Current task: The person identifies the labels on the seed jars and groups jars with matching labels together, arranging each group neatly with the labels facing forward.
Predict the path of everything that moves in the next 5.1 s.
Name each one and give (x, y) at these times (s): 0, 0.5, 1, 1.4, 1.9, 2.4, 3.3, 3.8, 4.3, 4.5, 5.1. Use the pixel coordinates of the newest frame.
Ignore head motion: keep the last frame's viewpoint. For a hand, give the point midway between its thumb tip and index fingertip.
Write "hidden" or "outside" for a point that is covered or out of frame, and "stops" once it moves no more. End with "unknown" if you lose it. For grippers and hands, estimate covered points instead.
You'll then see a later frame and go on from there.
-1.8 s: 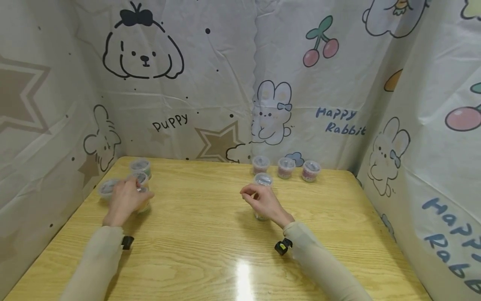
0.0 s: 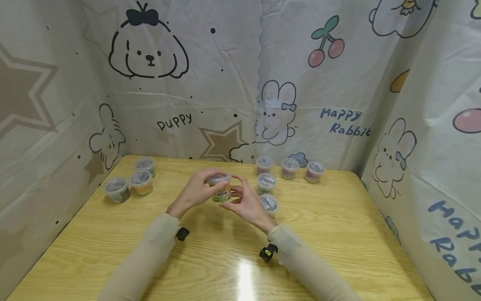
seed jar with orange label: (220, 188) (227, 186) (228, 186) (229, 190) (231, 188) (230, 189) (235, 191) (246, 184) (264, 184) (273, 188) (298, 198)
left hand: (228, 178) (226, 176) (224, 178) (227, 182) (227, 179) (230, 182) (234, 184) (229, 185) (225, 189) stops
right hand: (225, 188) (229, 185) (231, 185) (234, 183) (234, 185) (233, 186) (235, 184) (245, 178) (263, 178) (273, 180) (295, 192)

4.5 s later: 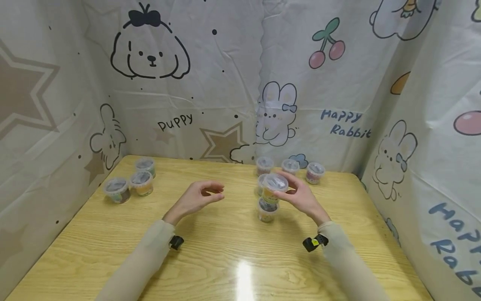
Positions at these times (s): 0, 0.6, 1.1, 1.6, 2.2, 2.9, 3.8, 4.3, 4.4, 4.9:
seed jar with orange label: (274, 189) (299, 199) (302, 209) stops
left hand: (224, 190) (225, 191) (224, 192) (224, 192) (224, 192) (212, 187) (173, 172) (153, 176) stops
right hand: (274, 181) (295, 193) (299, 204) (298, 205) (297, 205) (294, 187) (264, 188) (256, 191) (255, 192) (250, 195)

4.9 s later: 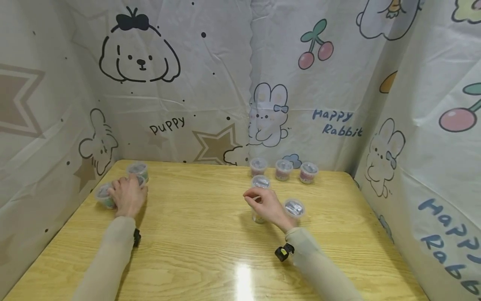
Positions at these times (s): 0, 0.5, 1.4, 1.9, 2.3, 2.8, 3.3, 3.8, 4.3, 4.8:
seed jar with orange label: (136, 186) (160, 185) (213, 184) (224, 184) (224, 189) (226, 189) stops
left hand: (144, 183) (166, 179) (221, 177) (222, 169) (224, 176) (225, 177) stops
right hand: (244, 196) (239, 194) (221, 185) (231, 181) (230, 180) (227, 184) (226, 184) (231, 179) stops

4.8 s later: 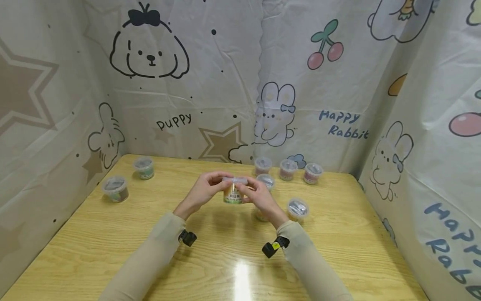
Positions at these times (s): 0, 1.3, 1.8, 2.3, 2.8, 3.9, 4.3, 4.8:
seed jar with orange label: (234, 190) (239, 192) (255, 189) (283, 185) (316, 188) (328, 214) stops
left hand: (232, 179) (235, 183) (231, 185) (223, 191) (214, 193) stops
right hand: (235, 180) (239, 185) (253, 183) (281, 179) (315, 181) (325, 208) stops

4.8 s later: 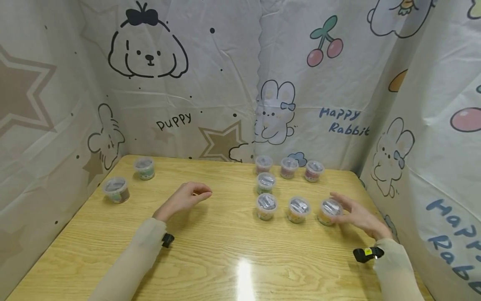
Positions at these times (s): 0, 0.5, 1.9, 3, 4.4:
seed jar with green label: (116, 190) (116, 190) (116, 190) (118, 189) (195, 190)
left hand: (213, 192) (211, 193) (171, 182) (125, 184) (202, 181)
right hand: (328, 203) (324, 187) (273, 182) (263, 186) (241, 195)

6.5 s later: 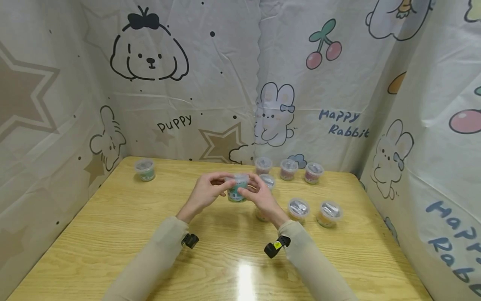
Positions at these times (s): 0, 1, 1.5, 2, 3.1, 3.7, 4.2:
seed jar with green label: (238, 188) (234, 192) (236, 192) (238, 190) (277, 180) (293, 179) (295, 187)
left hand: (234, 178) (232, 180) (232, 180) (235, 182) (221, 186) (219, 191) (218, 193)
right hand: (240, 179) (235, 180) (238, 181) (237, 180) (275, 172) (293, 173) (291, 180)

